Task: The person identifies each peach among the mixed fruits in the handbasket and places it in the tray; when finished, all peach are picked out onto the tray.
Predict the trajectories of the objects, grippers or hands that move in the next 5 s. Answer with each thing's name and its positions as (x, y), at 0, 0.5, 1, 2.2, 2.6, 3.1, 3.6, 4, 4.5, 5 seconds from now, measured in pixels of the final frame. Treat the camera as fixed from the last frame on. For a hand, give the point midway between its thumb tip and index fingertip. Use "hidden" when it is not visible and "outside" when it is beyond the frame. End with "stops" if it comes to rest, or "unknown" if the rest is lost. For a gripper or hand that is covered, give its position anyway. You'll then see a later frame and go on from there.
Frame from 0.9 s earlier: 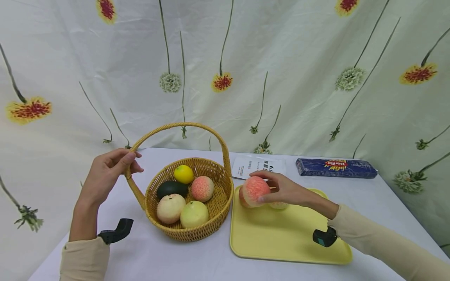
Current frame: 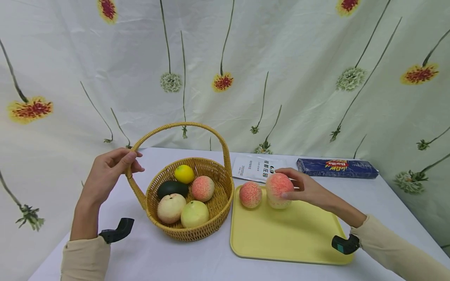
pink speckled peach: (279, 188) (285, 189) (289, 188) (303, 191) (308, 193) (310, 197) (311, 199) stops
right hand: (268, 183) (274, 185) (278, 183) (293, 186) (297, 188) (299, 192) (301, 194) stops

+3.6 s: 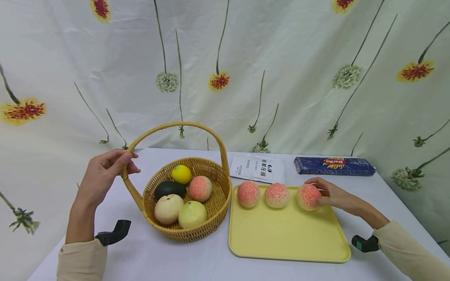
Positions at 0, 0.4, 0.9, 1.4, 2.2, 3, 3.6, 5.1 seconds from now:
right hand: (299, 193) (299, 192) (298, 192) (300, 193) (300, 192) (297, 180) (272, 175) (218, 179)

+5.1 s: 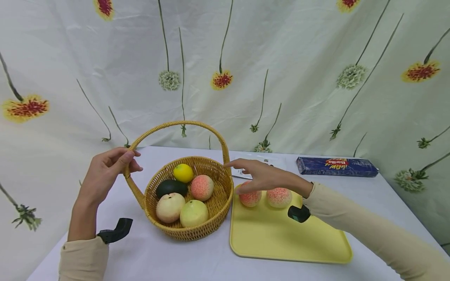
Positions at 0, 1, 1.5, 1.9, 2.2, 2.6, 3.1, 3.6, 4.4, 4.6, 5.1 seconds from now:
right hand: (220, 178) (193, 180) (189, 178) (189, 177) (189, 179) (189, 182) (188, 184) (188, 184) (190, 182) stops

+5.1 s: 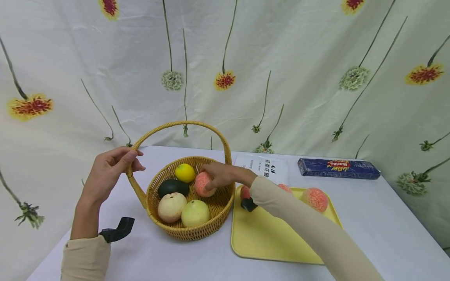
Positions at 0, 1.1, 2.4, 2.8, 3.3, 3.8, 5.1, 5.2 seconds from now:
pink speckled peach: (206, 184) (212, 186) (225, 188) (231, 189) (239, 196) (246, 207) (243, 237) (243, 237)
right hand: (193, 181) (200, 183) (215, 181) (221, 184) (229, 190) (236, 201) (247, 215) (248, 211)

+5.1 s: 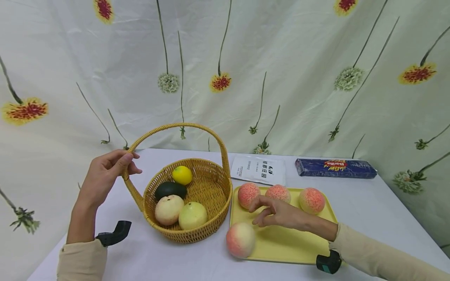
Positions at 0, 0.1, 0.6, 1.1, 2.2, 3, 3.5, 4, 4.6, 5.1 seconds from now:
pink speckled peach: (241, 240) (241, 240) (251, 233) (248, 228) stops
right hand: (244, 216) (245, 212) (238, 222) (238, 218) (239, 218) (225, 204) (204, 192) (187, 193) (170, 192) (160, 193)

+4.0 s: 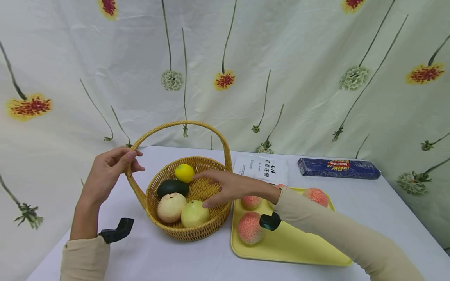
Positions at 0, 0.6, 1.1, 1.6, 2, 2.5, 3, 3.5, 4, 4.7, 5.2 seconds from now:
right hand: (190, 191) (172, 190) (163, 191) (158, 193) (156, 197) (156, 201) (157, 203) (158, 204) (156, 209) (160, 207) (162, 210)

